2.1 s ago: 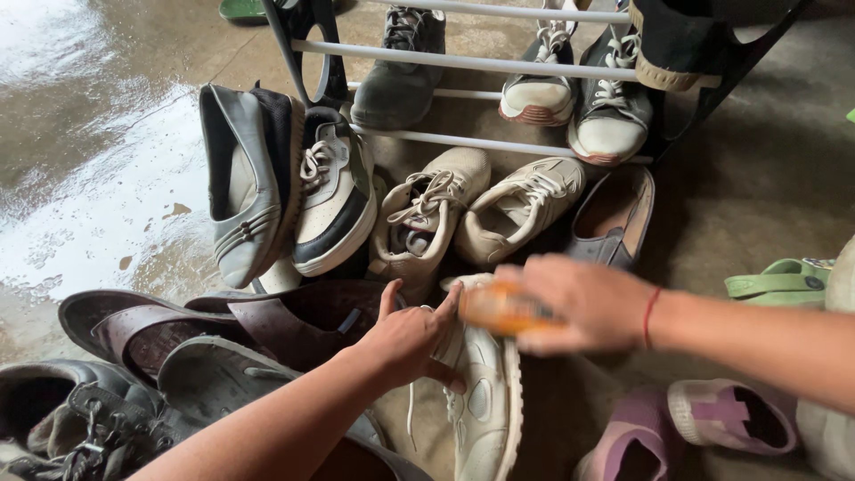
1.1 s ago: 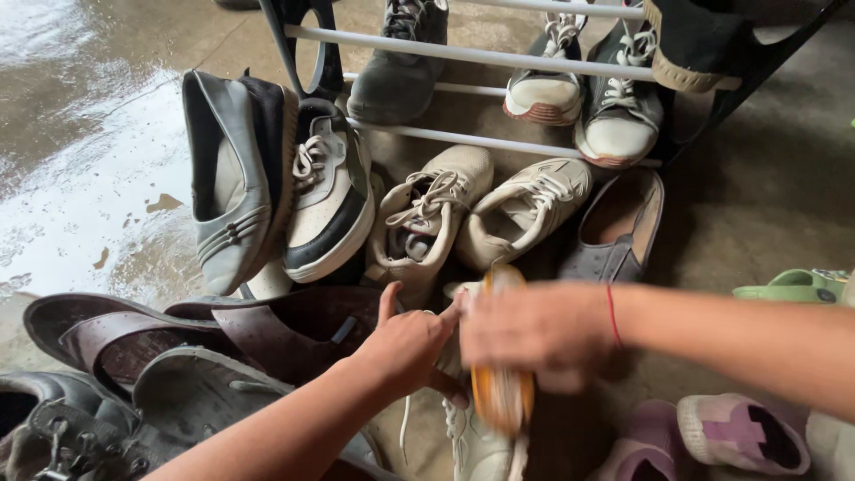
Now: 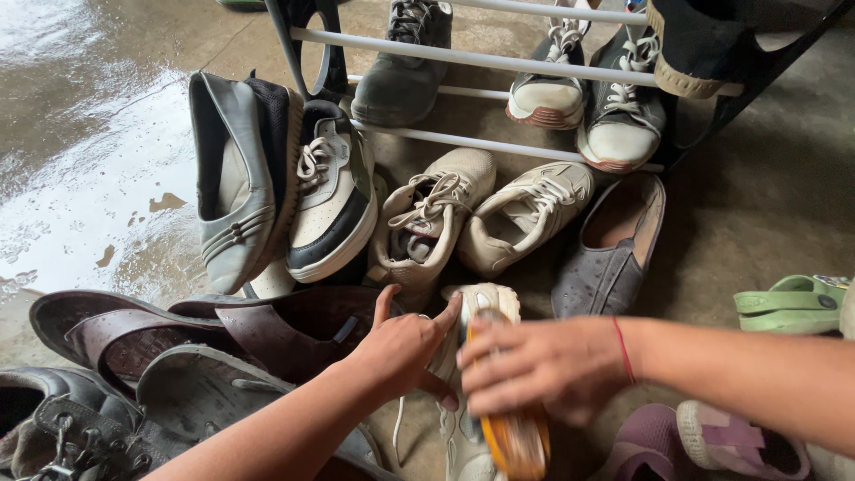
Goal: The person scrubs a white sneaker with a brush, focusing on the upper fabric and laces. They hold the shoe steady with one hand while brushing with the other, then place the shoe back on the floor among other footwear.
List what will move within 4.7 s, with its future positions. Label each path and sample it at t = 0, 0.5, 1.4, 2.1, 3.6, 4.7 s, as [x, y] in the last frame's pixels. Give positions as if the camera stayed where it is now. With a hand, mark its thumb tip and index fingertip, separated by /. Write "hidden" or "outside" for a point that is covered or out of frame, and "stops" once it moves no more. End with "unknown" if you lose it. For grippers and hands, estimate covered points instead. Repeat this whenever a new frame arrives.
orange shoe brush: [506, 398] [525, 430] [551, 322] [540, 313] [535, 297] outside
white lace-up sneaker: [478, 398] [482, 398] [495, 404] [495, 408] [494, 410] [485, 411]
left hand: [449, 415]/[452, 289] [451, 430]/[453, 300] [472, 431]/[455, 301] [470, 427]/[459, 299] [469, 432]/[460, 300] [443, 416]/[463, 306]
right hand: [547, 401]/[474, 414] [562, 463]/[494, 467] [525, 334]/[493, 289] [525, 332]/[488, 306] [524, 320]/[484, 290] outside

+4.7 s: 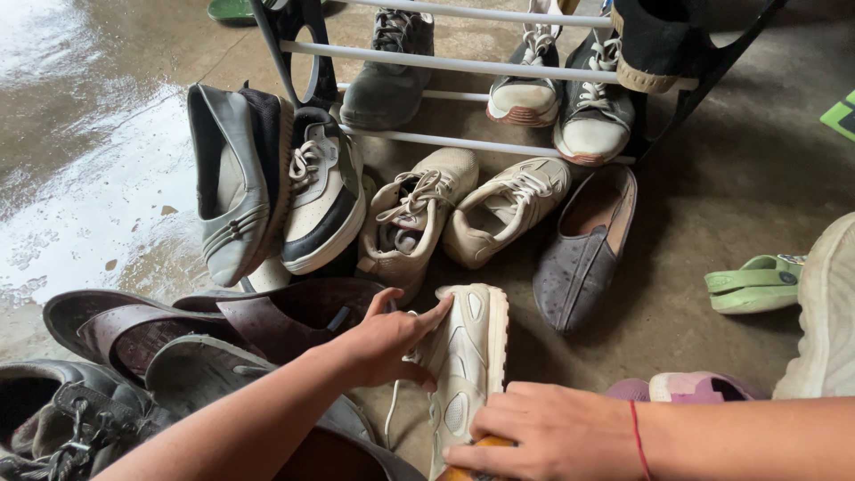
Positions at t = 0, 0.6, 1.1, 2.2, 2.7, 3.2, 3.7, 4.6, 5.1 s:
orange shoe brush: [484, 461] [484, 407] [610, 232] [572, 317] [542, 335] [552, 335] [565, 295] [558, 326] [503, 301]
white lace-up sneaker: [468, 387] [462, 363] [512, 390] [499, 373] [494, 387] [490, 387] [489, 380] [439, 362] [457, 364]
left hand: [429, 393]/[446, 293] [437, 392]/[426, 357] [456, 367]/[456, 386] [484, 379]/[520, 318] [473, 350]/[487, 282] [471, 355]/[486, 285] [470, 360]/[477, 297] [405, 367]/[404, 296] [441, 372]/[439, 347]
right hand: [506, 480]/[453, 448] [513, 428]/[468, 369] [592, 275]/[584, 193] [544, 334]/[538, 265] [526, 361]/[517, 284] [543, 355]/[533, 278] [549, 324]/[538, 252] [553, 357]/[521, 276] [492, 327]/[477, 254]

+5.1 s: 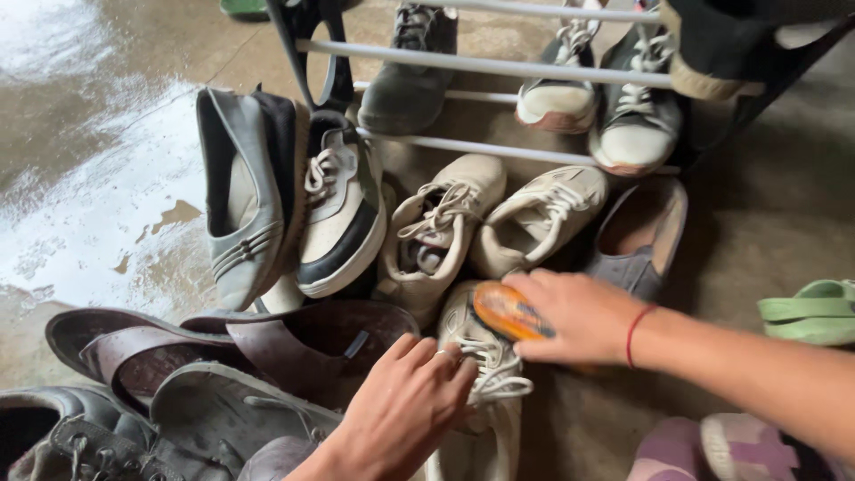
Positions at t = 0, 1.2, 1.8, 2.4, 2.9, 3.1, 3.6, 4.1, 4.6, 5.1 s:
orange shoe brush: [528, 322] [497, 375] [501, 323] [500, 327] [501, 379] [478, 320] [493, 323] [481, 333] [512, 319] [552, 346]
white lace-up sneaker: [478, 394] [457, 405] [454, 402] [452, 404] [451, 410] [453, 416] [453, 420] [453, 415] [455, 408] [501, 398]
left hand: [460, 403]/[457, 374] [443, 439]/[416, 294] [445, 446]/[397, 289] [446, 446]/[396, 290] [444, 447]/[397, 291] [442, 449]/[396, 294] [444, 450]/[397, 295] [441, 445]/[397, 321] [435, 466]/[405, 411] [439, 383]/[440, 366]
right hand: [516, 351]/[497, 269] [504, 401]/[462, 326] [495, 362]/[469, 289] [503, 365]/[480, 298] [499, 401]/[470, 330] [489, 357]/[459, 286] [486, 357]/[474, 291] [485, 367]/[459, 284] [495, 348]/[486, 263] [529, 369]/[516, 280]

